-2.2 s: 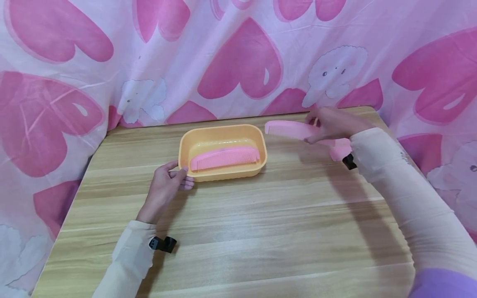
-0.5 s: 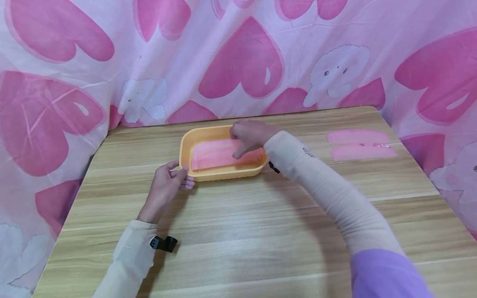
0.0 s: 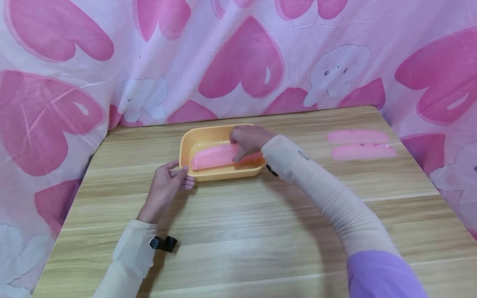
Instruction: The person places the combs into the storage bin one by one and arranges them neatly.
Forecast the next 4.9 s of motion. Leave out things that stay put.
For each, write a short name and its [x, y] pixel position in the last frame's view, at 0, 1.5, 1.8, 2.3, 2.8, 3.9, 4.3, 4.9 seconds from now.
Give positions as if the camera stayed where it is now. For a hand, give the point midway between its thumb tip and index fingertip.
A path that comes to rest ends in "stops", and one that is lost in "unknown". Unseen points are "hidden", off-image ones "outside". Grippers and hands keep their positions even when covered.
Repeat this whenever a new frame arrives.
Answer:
pink comb with floral print: [364, 152] [364, 152] [364, 152] [364, 152] [364, 152] [363, 153] [360, 156] [340, 150]
right hand: [235, 155] [293, 124] [318, 127] [350, 136] [367, 147] [372, 157] [369, 162] [350, 153]

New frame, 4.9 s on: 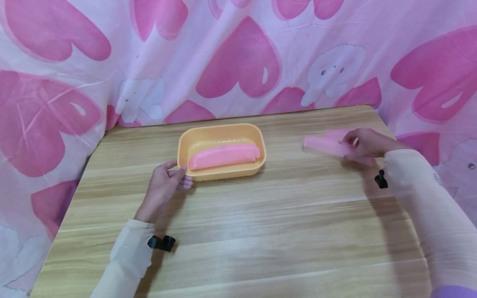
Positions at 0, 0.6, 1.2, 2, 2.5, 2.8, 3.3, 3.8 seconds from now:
pink comb with floral print: [337, 148] [310, 128] [268, 125] [226, 142] [225, 149] stops
right hand: [347, 152] [319, 134] [279, 128] [239, 144] [236, 152] [237, 154] [242, 141] [280, 124]

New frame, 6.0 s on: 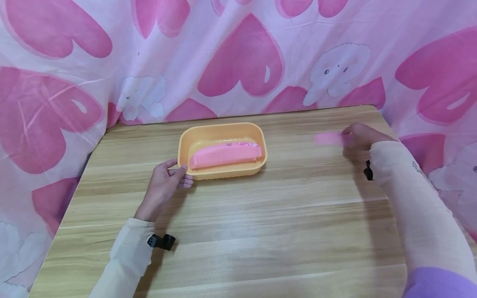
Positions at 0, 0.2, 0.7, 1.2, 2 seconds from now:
pink comb: hidden [337, 140] [327, 141] [322, 145] [296, 128]
orange plastic storage bin: [222, 151] [222, 150] [222, 150] [222, 150] [232, 148]
left hand: [183, 163] [182, 163] [183, 163] [183, 163] [194, 160]

